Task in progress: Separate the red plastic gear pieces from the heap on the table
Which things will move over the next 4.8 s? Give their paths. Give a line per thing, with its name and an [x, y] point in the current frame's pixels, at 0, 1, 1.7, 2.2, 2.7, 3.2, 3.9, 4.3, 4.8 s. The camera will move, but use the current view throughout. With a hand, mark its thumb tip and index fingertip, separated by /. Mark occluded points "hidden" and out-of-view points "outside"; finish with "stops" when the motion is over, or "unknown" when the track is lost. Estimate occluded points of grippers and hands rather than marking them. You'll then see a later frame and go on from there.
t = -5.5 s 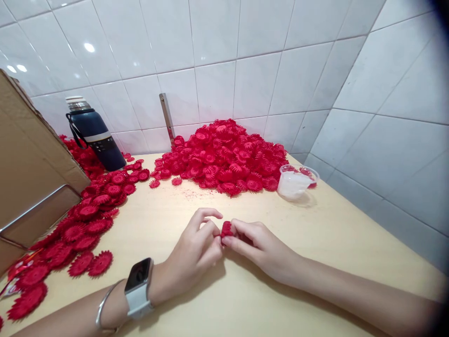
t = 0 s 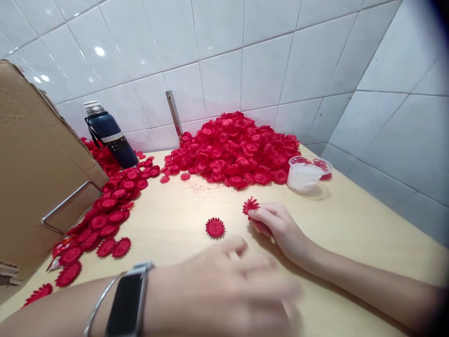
red plastic gear piece stack: [250, 207] [230, 222] [231, 216] [231, 219] [230, 227] [228, 227] [230, 226] [229, 224] [228, 222]
left hand: [258, 294]/[266, 298] [223, 224]/[226, 225] [221, 222]/[228, 223] [224, 227]/[228, 229] [227, 231]/[229, 233] [227, 230]/[227, 233] [235, 245]/[230, 233] [227, 230]/[229, 231] [223, 225]/[230, 231]
right hand: [248, 214]/[267, 231] [231, 235]/[247, 237] [233, 215]/[242, 225] [231, 220]/[234, 230] [231, 224]/[233, 230] [229, 228]/[233, 231] [231, 225]/[235, 230] [231, 234]/[237, 236] [229, 228]/[231, 234]

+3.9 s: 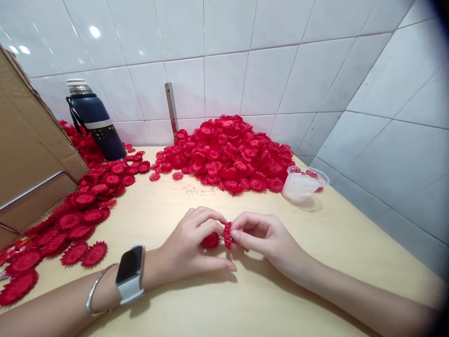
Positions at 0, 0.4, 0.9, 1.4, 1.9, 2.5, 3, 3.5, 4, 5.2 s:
red plastic gear piece stack: [228, 235] [227, 232] [226, 230] [227, 232] [228, 234] [227, 233] [227, 235] [225, 240] [196, 205] [202, 209]
left hand: [233, 257]/[228, 243] [224, 239]/[226, 241] [221, 234]/[228, 241] [220, 232]/[227, 241] [221, 235]/[227, 243] [220, 234]/[229, 242] [226, 245]/[225, 248] [216, 233]/[220, 245] [192, 205]/[193, 216] [195, 208]/[197, 217]
right hand: [230, 235]/[233, 240] [229, 244]/[236, 247] [227, 238]/[229, 245] [227, 238]/[227, 246] [228, 239]/[229, 247] [231, 242]/[237, 246] [231, 247]/[236, 250] [231, 246]/[236, 248] [236, 242]/[244, 244] [243, 231]/[265, 246]

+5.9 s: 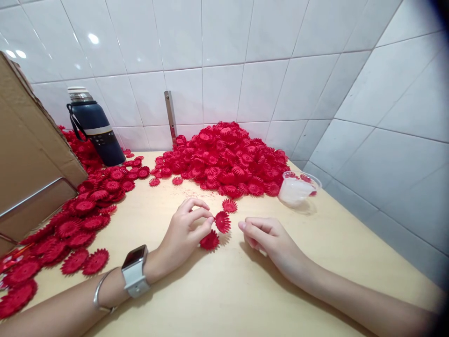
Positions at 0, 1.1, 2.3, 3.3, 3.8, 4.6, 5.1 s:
red plastic gear piece stack: [222, 222] [230, 237] [233, 239] [229, 248] [231, 249] [228, 244] [222, 231]
left hand: [211, 219]/[215, 227] [221, 235]/[228, 243] [224, 239]/[231, 246] [226, 249]/[228, 258] [224, 246]/[227, 257] [217, 238]/[221, 248] [212, 230]/[215, 240]
right hand: [238, 221]/[260, 245] [230, 235]/[237, 256] [233, 235]/[243, 254] [236, 256]/[237, 269] [238, 252]/[242, 267] [233, 247]/[245, 262] [252, 234]/[267, 248]

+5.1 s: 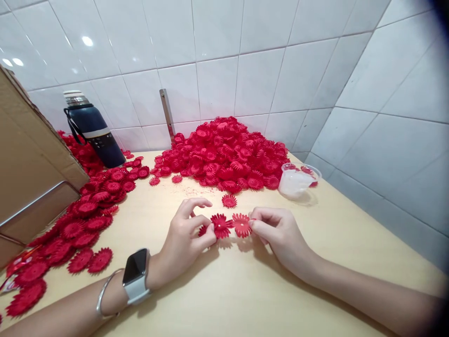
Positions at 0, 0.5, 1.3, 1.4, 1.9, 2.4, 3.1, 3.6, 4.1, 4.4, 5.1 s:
red plastic gear piece stack: [220, 226] [221, 218] [222, 221] [215, 215] [212, 214] [216, 215] [228, 231] [221, 221] [222, 224] stops
red plastic gear piece: [241, 225] [256, 195] stops
red plastic gear piece: hidden hidden [229, 222] [231, 220] [231, 217] [231, 208] [233, 226] [241, 215] [240, 215] [242, 214] [244, 216]
left hand: [210, 226]/[213, 235] [211, 219]/[218, 228] [211, 223]/[216, 234] [206, 220]/[211, 231] [204, 215]/[208, 225] [207, 216]/[210, 226] [219, 231]/[230, 235] [212, 220]/[218, 230] [213, 223]/[217, 233] stops
right hand: [250, 228]/[264, 240] [243, 208]/[245, 217] [238, 226]/[244, 231] [242, 224]/[248, 228] [244, 223]/[251, 228] [240, 216]/[244, 224] [233, 226]/[228, 225] [236, 211]/[234, 212] [235, 212]/[240, 233] [237, 207]/[234, 229] [238, 205]/[245, 239]

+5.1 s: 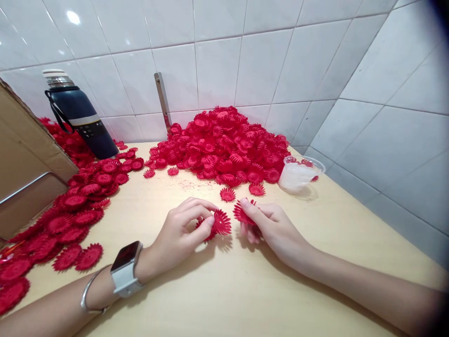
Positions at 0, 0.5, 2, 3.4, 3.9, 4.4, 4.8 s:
red plastic gear piece: [244, 212] [239, 208] [243, 204] [231, 205] stops
left hand: [212, 218]/[215, 231] [212, 217]/[215, 230] [209, 219]/[218, 223] [217, 226]/[224, 227] [217, 225]/[228, 230] [215, 224]/[221, 230] [220, 230]/[220, 234]
right hand: [238, 199]/[244, 235] [234, 205]/[242, 229] [241, 199]/[235, 201] [227, 230]/[229, 234] [232, 225]/[231, 232] [226, 231]/[229, 232] [227, 228]/[228, 233]

